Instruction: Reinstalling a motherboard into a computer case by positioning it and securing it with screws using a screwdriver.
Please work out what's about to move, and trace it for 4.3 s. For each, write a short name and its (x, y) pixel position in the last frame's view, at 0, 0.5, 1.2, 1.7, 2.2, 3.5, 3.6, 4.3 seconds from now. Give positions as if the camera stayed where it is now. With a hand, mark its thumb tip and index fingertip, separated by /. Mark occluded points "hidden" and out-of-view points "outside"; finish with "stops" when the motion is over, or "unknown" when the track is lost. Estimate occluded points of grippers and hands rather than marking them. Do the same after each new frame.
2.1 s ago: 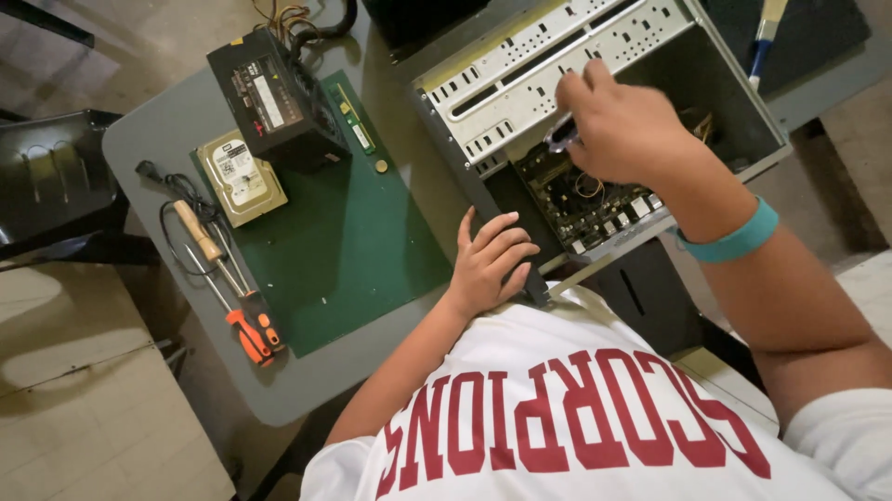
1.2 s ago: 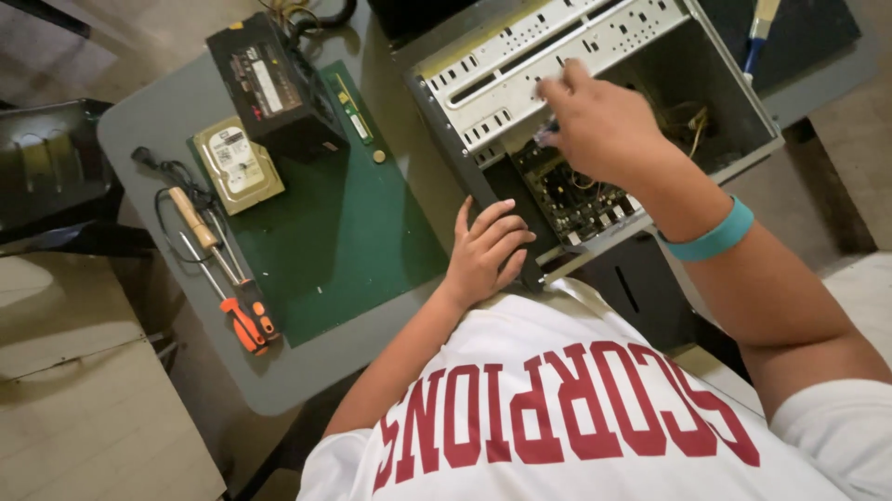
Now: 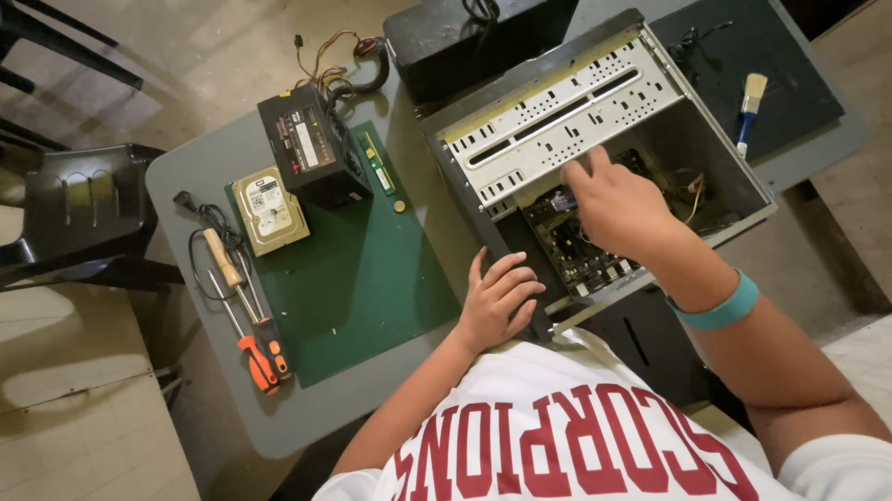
long screwdriver with clear and black handle: (563, 200) (556, 199) (559, 190) (543, 193) hidden (752, 235) (755, 228) (758, 175)
left hand: (534, 303)/(543, 289) (532, 302)/(542, 289) (533, 302)/(541, 290) (533, 300)/(542, 288) (533, 301)/(539, 296) (280, 279)/(287, 283) (285, 286)/(289, 292) (565, 189)/(562, 184)
right hand: (580, 207)/(576, 172) (561, 191)/(600, 199) (571, 194)/(587, 170) (548, 181)/(571, 174) (578, 173)/(589, 192) (817, 263)/(812, 217) (824, 259)/(815, 208) (858, 160)/(856, 119)

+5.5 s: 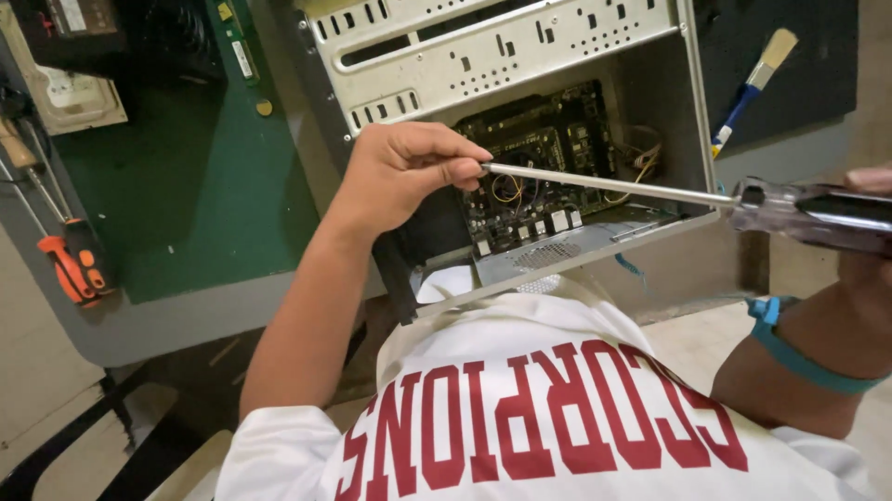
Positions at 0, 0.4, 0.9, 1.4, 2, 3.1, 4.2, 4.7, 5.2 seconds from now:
long screwdriver with clear and black handle: hidden (828, 181) (839, 158) (826, 145) (798, 129) (791, 144) (693, 40) (677, 50) (676, 33)
small metal screw: (484, 166) (584, 114) (608, 83) (596, 82) (584, 95) (583, 112) hidden hidden hidden
left hand: (480, 170)/(487, 156) (571, 113)/(580, 103) (595, 84)/(608, 65) (570, 78)/(586, 78) (577, 112)/(584, 82) (577, 120)/(580, 105) (548, 180)/(527, 188) (553, 183)/(522, 189) (515, 190)/(533, 136)

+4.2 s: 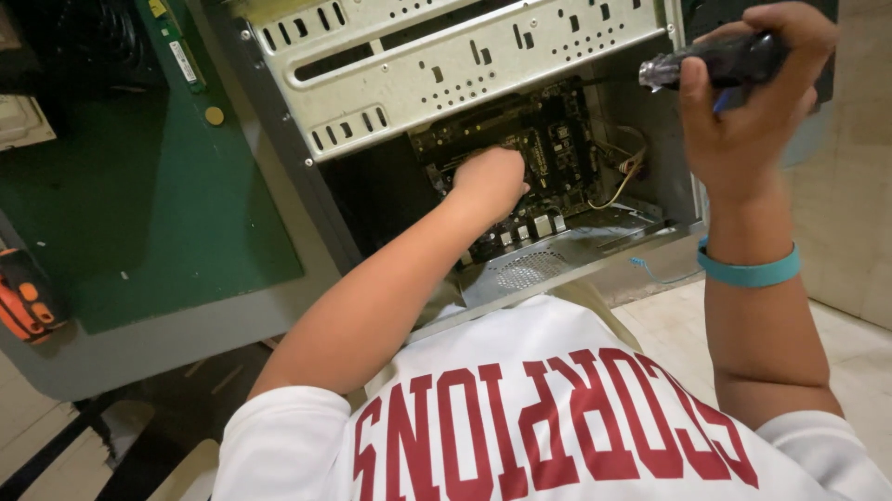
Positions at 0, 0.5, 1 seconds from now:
long screwdriver with clear and black handle: (676, 68) (656, 59) (656, 45)
left hand: (526, 188)/(504, 196) (530, 192)/(500, 200) (492, 198)/(508, 140)
right hand: (691, 68)/(750, 29) (675, 27)/(751, 7) (680, 16)/outside

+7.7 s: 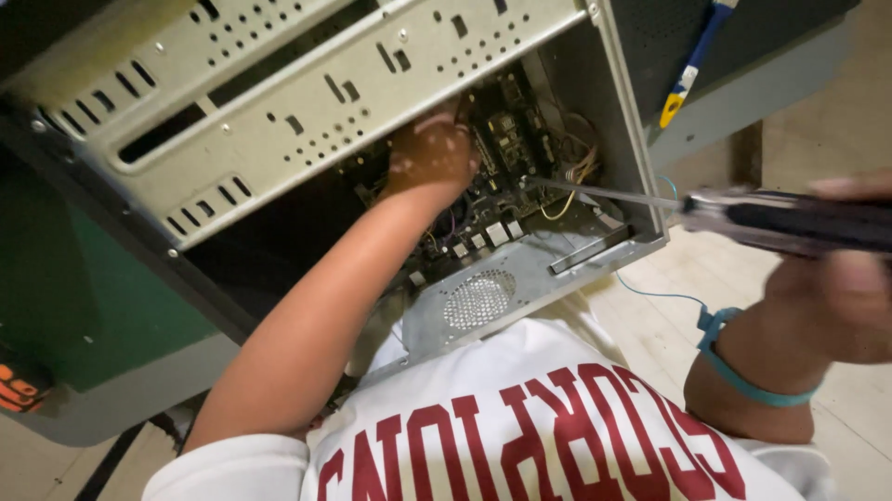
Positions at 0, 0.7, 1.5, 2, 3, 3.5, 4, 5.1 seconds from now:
long screwdriver with clear and black handle: (711, 212) (704, 223) (702, 224) (700, 225) (682, 218) (674, 202) (668, 192) hidden
small metal screw: (524, 182) (571, 200) hidden hidden hidden hidden hidden hidden
left hand: (467, 144)/(464, 134) (482, 138)/(476, 108) (471, 129)/(472, 101) (471, 123)/(472, 110) (469, 118)/(469, 110) (478, 102)/(482, 73) (450, 181)/(442, 148) (347, 210)/(347, 199)
right hand: (840, 253)/(840, 218) (754, 239)/(828, 194) (749, 236)/(816, 194) (750, 240)/(815, 202) (719, 231)/(777, 198) unknown

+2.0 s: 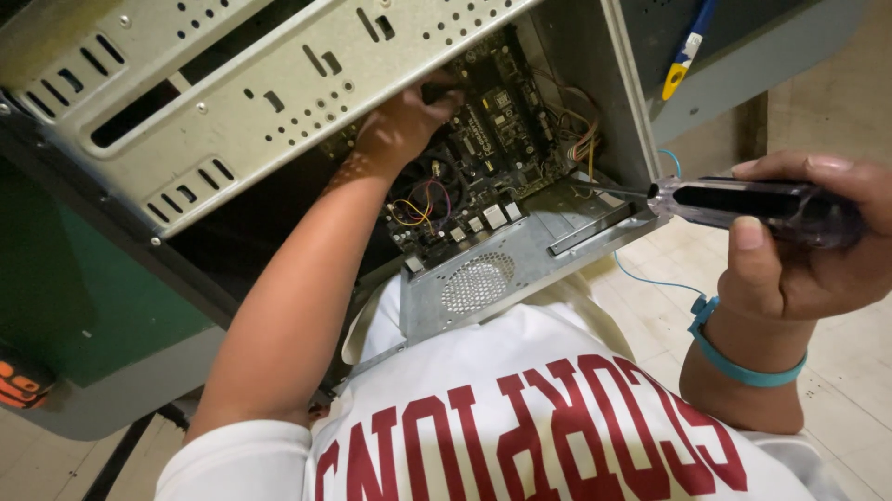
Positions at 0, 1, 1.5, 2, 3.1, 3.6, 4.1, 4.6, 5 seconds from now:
long screwdriver with clear and black handle: (697, 200) (678, 193) (671, 178) (666, 168) hidden (612, 173) (578, 188) (592, 173) (609, 189)
left hand: (459, 101)/(460, 88) (457, 96)/(456, 87) (468, 79)/(471, 48) (438, 163)/(429, 128) (332, 196)/(332, 184) (322, 203)/(316, 193) (323, 203)/(312, 190) (318, 202)/(305, 194) (317, 203)/(301, 189)
right hand: (750, 214)/(820, 171) (717, 206)/(779, 168) unknown

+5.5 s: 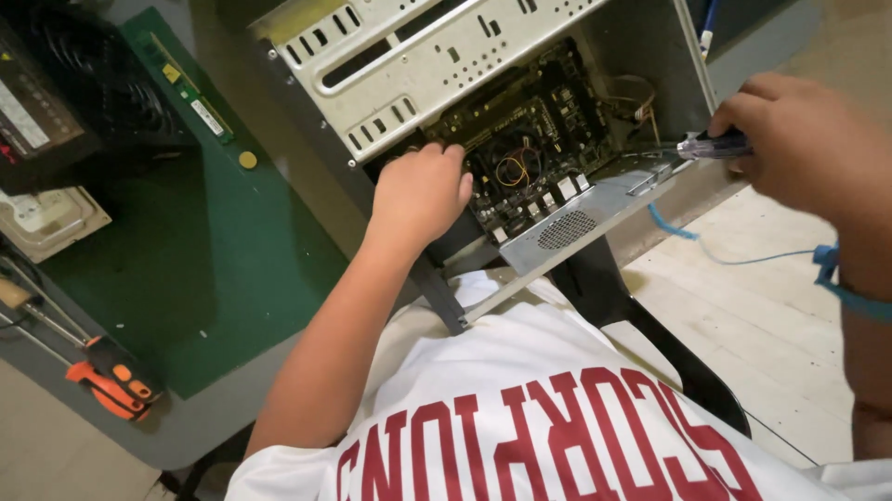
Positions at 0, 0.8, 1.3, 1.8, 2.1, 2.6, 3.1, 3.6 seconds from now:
long screwdriver with clear and black handle: (700, 146) (702, 117) (707, 133) (682, 150) (680, 157) (707, 132) (707, 145) (707, 135)
right hand: (739, 164)/(723, 128) (726, 119)/(750, 97) (739, 118)/(792, 127) (711, 124)/(765, 162) (727, 167)/(728, 149) (724, 139)/(748, 102) (745, 160)/(741, 118) (733, 128)/(777, 119)

